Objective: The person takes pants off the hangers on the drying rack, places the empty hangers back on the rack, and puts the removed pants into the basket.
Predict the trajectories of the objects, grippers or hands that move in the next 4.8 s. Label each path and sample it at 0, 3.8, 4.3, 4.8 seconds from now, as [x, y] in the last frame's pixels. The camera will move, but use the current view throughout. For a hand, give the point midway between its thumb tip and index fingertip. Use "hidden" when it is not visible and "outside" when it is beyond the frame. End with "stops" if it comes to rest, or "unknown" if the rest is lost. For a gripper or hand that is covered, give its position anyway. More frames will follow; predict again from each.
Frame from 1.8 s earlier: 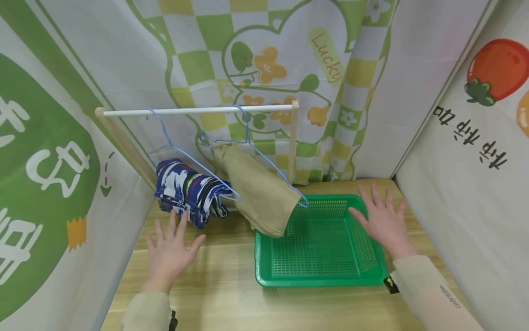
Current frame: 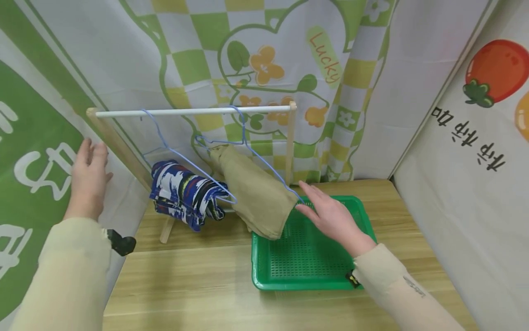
khaki folded pants: [257, 193] [265, 198] [269, 199] [273, 202]
blue wire hanger: [246, 145] [256, 143] [260, 143] [262, 145]
left hand: [93, 141] [92, 113] stops
right hand: [291, 194] [293, 185] [300, 185] [303, 186]

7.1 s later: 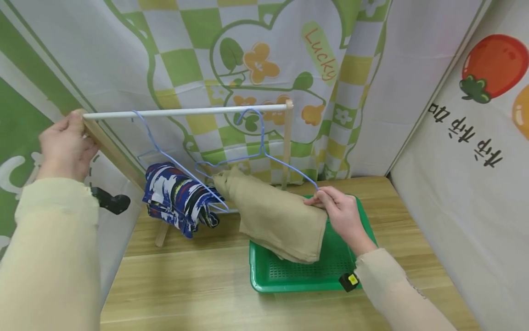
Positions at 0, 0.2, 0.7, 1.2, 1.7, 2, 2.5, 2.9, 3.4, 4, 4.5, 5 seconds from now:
khaki folded pants: [275, 216] [276, 217] [277, 220] [278, 222] [279, 224] [280, 224] [274, 212] [267, 211] [267, 208] [262, 202] stops
blue wire hanger: [263, 156] [264, 157] [267, 159] [269, 159] [271, 158] [271, 158] [273, 157] [274, 157] [277, 155] [276, 155] [278, 156] [274, 161]
left hand: [78, 111] [77, 112] [78, 114] [95, 122] [179, 152] [240, 194] [292, 231] [306, 234] [313, 233] [290, 217] [280, 216] [275, 214]

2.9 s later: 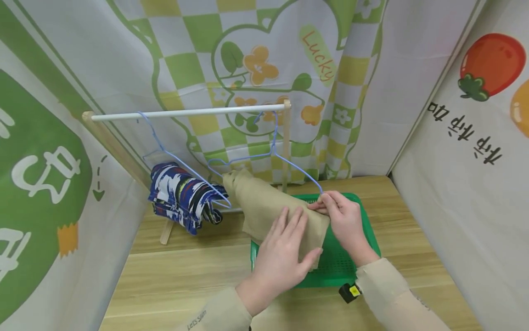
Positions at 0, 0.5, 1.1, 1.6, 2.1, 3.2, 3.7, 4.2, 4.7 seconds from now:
khaki folded pants: [266, 208] [267, 205] [262, 199] [263, 196] [263, 199] [267, 195] [270, 197] stops
blue wire hanger: [274, 155] [277, 153] [275, 153] [277, 154] [273, 159] [269, 162] [270, 164] [273, 165] [277, 166]
left hand: [304, 230] [311, 229] [290, 214] [279, 213] [275, 212] [264, 204] [261, 202] [261, 200] [257, 199]
right hand: [311, 197] [308, 198] [303, 202] [303, 202] [301, 203] [304, 205] [308, 206] [309, 206] [314, 206]

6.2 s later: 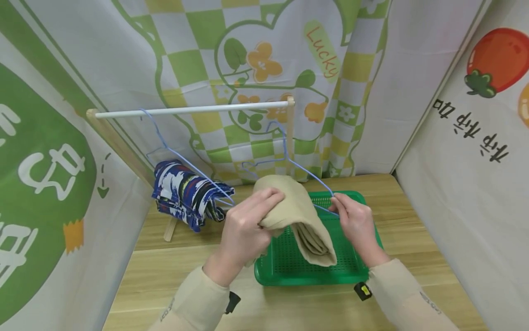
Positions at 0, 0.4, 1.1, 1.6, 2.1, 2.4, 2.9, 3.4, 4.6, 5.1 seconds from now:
khaki folded pants: [292, 212] [298, 219] [298, 228] [298, 225] [296, 223] [297, 223] [297, 224] [297, 224] [295, 222] [294, 220]
blue wire hanger: [286, 161] [288, 159] [287, 156] [282, 153] [278, 148] [276, 146] [271, 143] [275, 136] [278, 142] [280, 143]
left hand: [268, 203] [275, 210] [282, 219] [282, 216] [280, 215] [281, 216] [281, 216] [281, 216] [277, 212] [275, 210]
right hand: [323, 199] [325, 196] [326, 194] [323, 191] [321, 186] [320, 183] [318, 179] [320, 175] stops

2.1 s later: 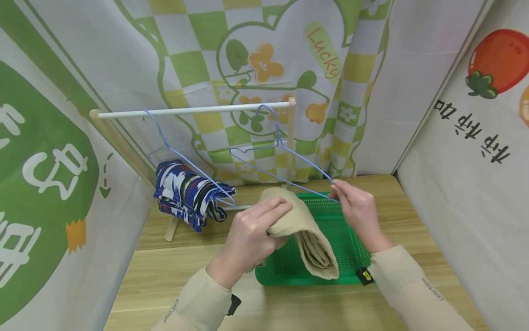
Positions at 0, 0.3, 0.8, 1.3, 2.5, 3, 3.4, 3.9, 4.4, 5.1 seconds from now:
khaki folded pants: [298, 223] [298, 223] [298, 224] [298, 224] [296, 222] [296, 220] [295, 219] [293, 218] [289, 217] [289, 220]
blue wire hanger: [279, 148] [277, 146] [273, 143] [277, 136] [280, 142] [281, 143] [288, 143] stops
left hand: [281, 215] [282, 216] [282, 216] [282, 216] [278, 212] [277, 210] [273, 209] [272, 207] [270, 202] [276, 204]
right hand: [322, 186] [321, 184] [319, 179] [321, 176] [322, 178] [323, 178] [326, 175] [326, 181] [306, 212] [299, 209]

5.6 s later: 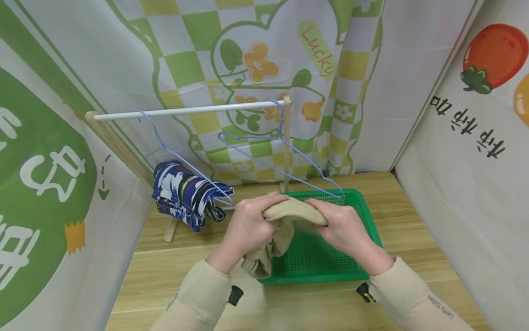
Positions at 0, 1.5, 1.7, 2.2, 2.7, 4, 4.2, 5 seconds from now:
khaki folded pants: [283, 223] [305, 219] [304, 218] [303, 209] [307, 199] [308, 212] [310, 219] [313, 235]
left hand: [274, 207] [283, 210] [275, 210] [265, 202] [273, 192] [276, 209] [276, 218] [279, 235]
right hand: [299, 212] [309, 203] [311, 202] [315, 200] [320, 194] [322, 212] [321, 221] [325, 239]

